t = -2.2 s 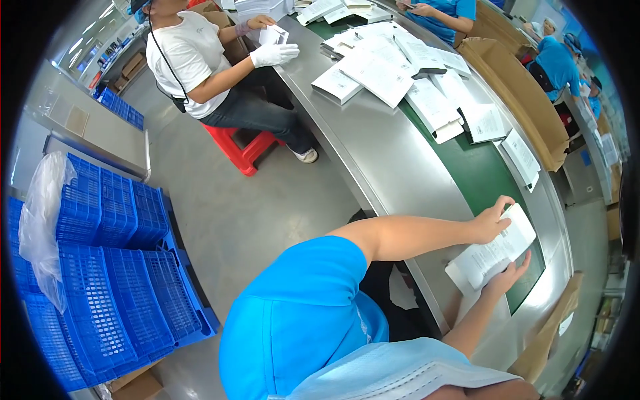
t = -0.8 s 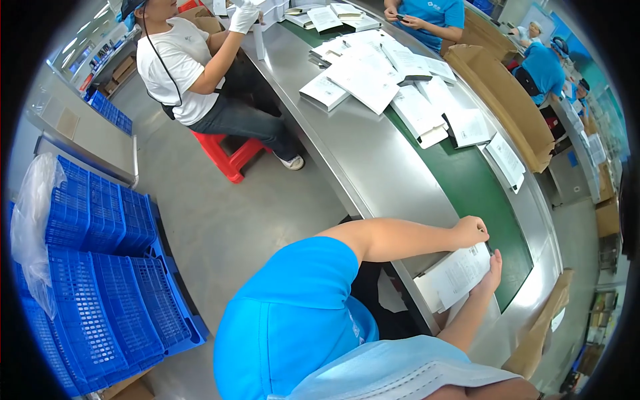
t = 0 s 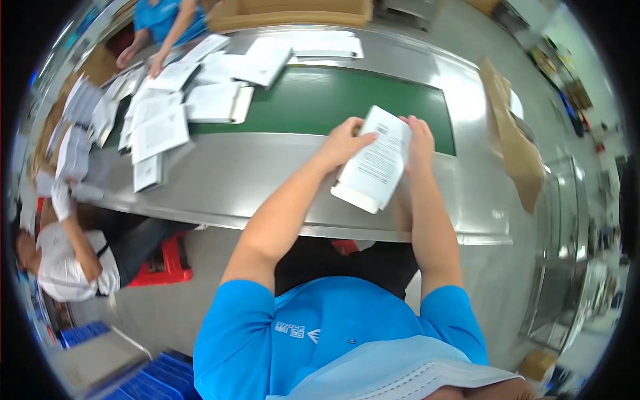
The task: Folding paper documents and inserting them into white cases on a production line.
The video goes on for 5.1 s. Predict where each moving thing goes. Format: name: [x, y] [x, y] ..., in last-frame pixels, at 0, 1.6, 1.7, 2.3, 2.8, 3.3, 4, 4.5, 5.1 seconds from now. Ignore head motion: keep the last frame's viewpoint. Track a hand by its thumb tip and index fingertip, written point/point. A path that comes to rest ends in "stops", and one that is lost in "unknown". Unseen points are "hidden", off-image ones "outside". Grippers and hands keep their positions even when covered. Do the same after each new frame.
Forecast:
white carton box: [373, 160] [282, 70] stops
stack of flat white cartons: hidden [188, 99] [188, 99] [188, 99] [188, 99] [195, 90] [182, 87] [186, 68] [220, 82]
left hand: [374, 136]/[366, 126] [168, 126]/[154, 124] [172, 125]/[160, 122] [141, 157]/[124, 162] [208, 116]/[195, 102] [207, 100]/[200, 81] [202, 86]/[204, 74] [187, 79]/[184, 78] [232, 100]/[237, 88]
right hand: [413, 119]/[406, 123] [387, 129]/[388, 132] [389, 130]/[390, 132] [396, 134]/[398, 137] [390, 134]/[391, 137] [389, 135]/[391, 139] [390, 138]/[391, 141] [388, 137]/[390, 140] [386, 134]/[388, 137]

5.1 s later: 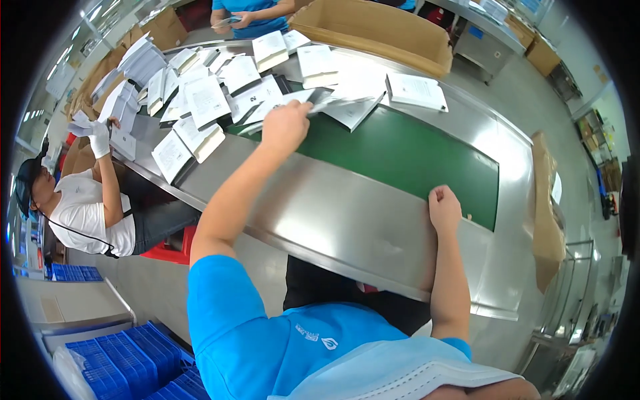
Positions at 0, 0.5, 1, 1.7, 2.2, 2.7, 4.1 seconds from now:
stack of flat white cartons: [300, 103] [412, 223] [435, 236] [447, 253] stops
white carton box: hidden hidden [449, 201] [453, 199] [444, 192] [432, 242] [424, 230]
left hand: [301, 119]/[308, 108] [393, 238]/[410, 231] [430, 251]/[444, 241] [423, 178]/[435, 166] [427, 174]/[427, 174] [437, 224]/[426, 205] [430, 177]/[429, 173]
right hand: [436, 192]/[436, 194] [459, 184]/[454, 180] [445, 197]/[466, 185] [470, 195]/[465, 185] [463, 189]/[467, 183] [447, 202]/[444, 201] [452, 189]/[448, 188]

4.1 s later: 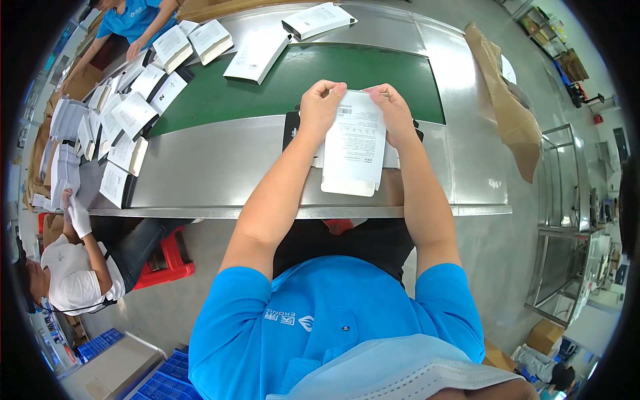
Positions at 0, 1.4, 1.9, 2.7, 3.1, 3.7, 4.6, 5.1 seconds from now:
white carton box: [354, 142] [243, 42] stops
white carton box: hidden [355, 138] [357, 133] [373, 121] [391, 64] [369, 120] [356, 116] [356, 130]
left hand: [344, 89]/[343, 87] [288, 76]/[297, 73] [329, 88]/[325, 83] [342, 88]/[328, 58] [368, 115]/[378, 83] [354, 104]/[356, 97] [337, 82]/[333, 71] [342, 84]/[339, 77]
right hand: [374, 92]/[369, 93] [359, 136]/[367, 102] [363, 121]/[376, 110] [389, 97]/[373, 88] [372, 94]/[386, 69] [378, 97]/[397, 80] [380, 88]/[385, 76] [377, 91]/[373, 97]

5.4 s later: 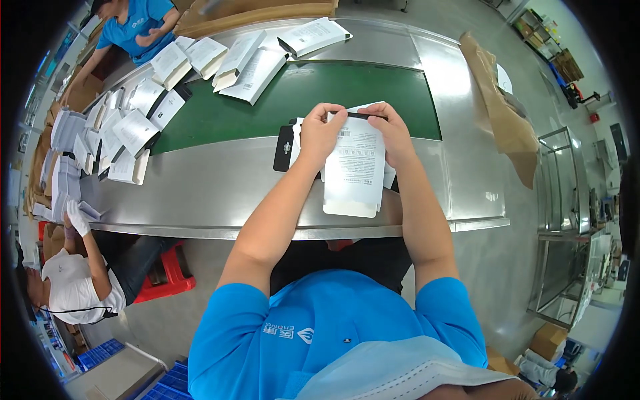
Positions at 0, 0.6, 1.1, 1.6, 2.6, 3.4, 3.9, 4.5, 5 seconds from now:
white carton box: [354, 165] [353, 169] [171, 141] [160, 152] stops
white carton box: hidden hidden [350, 149] [355, 150] [337, 93] [366, 160] [362, 129] [352, 155] [356, 166]
left hand: [344, 111]/[341, 112] [336, 105]/[338, 118] [299, 94]/[307, 97] [334, 120]/[325, 97] [321, 109]/[313, 95] [358, 141]/[355, 134] [358, 134]/[356, 122] [339, 109]/[334, 106] [345, 113]/[344, 112]
right hand: [371, 114]/[368, 108] [372, 109]/[361, 117] [373, 139]/[387, 117] [389, 120]/[388, 111] [364, 115]/[365, 101] [377, 118]/[388, 112] [383, 104]/[398, 97] [374, 111]/[369, 109] [372, 114]/[368, 107]

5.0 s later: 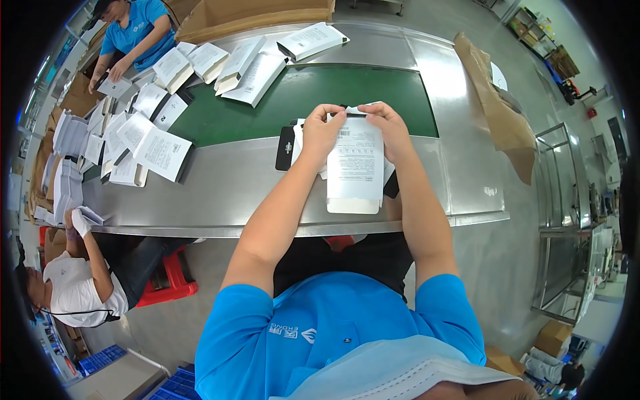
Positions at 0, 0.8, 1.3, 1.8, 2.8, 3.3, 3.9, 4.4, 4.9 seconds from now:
white carton box: [355, 163] [351, 162] [190, 89] [183, 98] stops
white carton box: hidden hidden [361, 159] [359, 163] [340, 98] [358, 162] [359, 130] [350, 143] [353, 154]
left hand: [343, 113]/[342, 113] [336, 109]/[330, 114] [327, 102]/[312, 89] [338, 131]/[332, 114] [328, 101]/[322, 95] [361, 137]/[355, 128] [351, 117]/[349, 111] [337, 106]/[328, 97] [336, 105]/[335, 101]
right hand: [370, 113]/[365, 106] [379, 103]/[369, 113] [359, 144]/[374, 131] [359, 142]/[373, 120] [382, 110]/[362, 114] [371, 124]/[373, 121] [382, 105]/[396, 96] [373, 110]/[370, 104] [377, 104]/[369, 104]

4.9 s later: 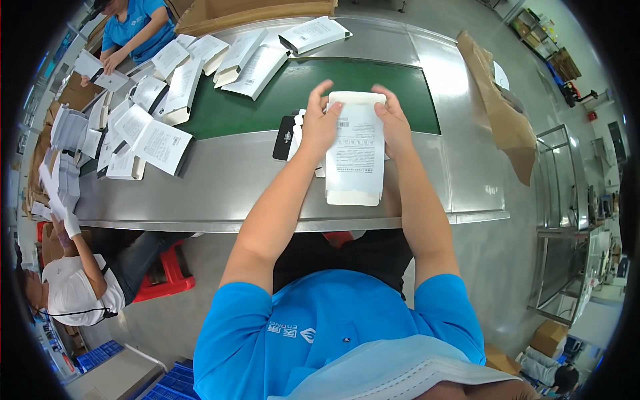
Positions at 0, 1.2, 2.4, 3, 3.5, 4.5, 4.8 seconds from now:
white carton box: [355, 149] [350, 153] [160, 106] stops
white carton box: hidden hidden [351, 159] [363, 165] [368, 142] [362, 141] [366, 145]
left hand: [339, 98]/[338, 94] [331, 96]/[325, 103] [353, 138]/[342, 128] [377, 160]/[356, 133] [373, 125]/[368, 112] [347, 91]/[343, 96] [351, 98]/[349, 95]
right hand: [380, 99]/[373, 98] [382, 98]/[369, 105] [357, 124]/[378, 118] [364, 114]/[381, 118] [376, 98]/[397, 84] [385, 99]/[381, 92] [396, 97]/[390, 95]

